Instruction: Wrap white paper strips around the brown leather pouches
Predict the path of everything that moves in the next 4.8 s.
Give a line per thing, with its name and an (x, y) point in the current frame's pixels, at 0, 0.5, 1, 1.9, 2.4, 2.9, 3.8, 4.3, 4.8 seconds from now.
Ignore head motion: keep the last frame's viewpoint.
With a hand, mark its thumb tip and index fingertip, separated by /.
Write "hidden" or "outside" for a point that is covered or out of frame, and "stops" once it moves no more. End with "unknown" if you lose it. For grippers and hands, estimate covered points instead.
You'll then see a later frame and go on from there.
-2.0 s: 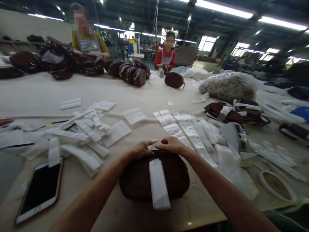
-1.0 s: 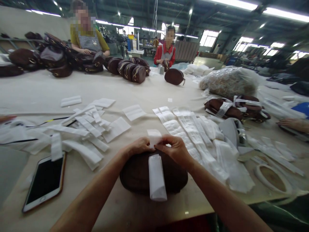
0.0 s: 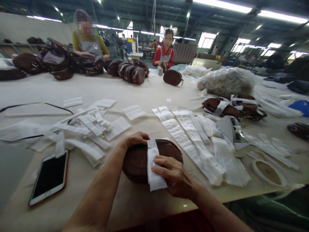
thin white paper strip: hidden hidden hidden hidden hidden (215, 134) (174, 195) (162, 178) hidden
left hand: (151, 144)/(151, 144) (151, 162)/(158, 149) (150, 178)/(161, 170) (146, 179)/(160, 177) unknown
right hand: (158, 182)/(152, 171) (162, 175)/(152, 171) (161, 178)/(152, 174) (158, 177)/(152, 173) (208, 169)/(204, 162) (197, 129)/(200, 127) (163, 199)/(162, 196) (154, 182)/(154, 181) unknown

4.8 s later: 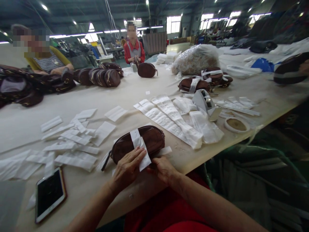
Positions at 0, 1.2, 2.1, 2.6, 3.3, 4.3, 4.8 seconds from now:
left hand: (137, 161)/(147, 151) (140, 166)/(144, 163) (143, 162)/(146, 160) (143, 164)/(147, 161) (140, 165)/(142, 163) unknown

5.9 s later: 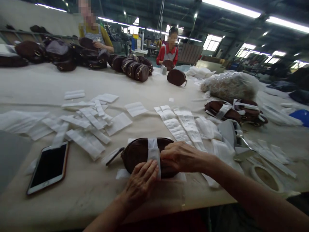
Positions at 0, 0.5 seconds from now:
piece of clear tape: (160, 155) (152, 150)
right hand: (166, 161)/(168, 165) (153, 152)/(156, 153)

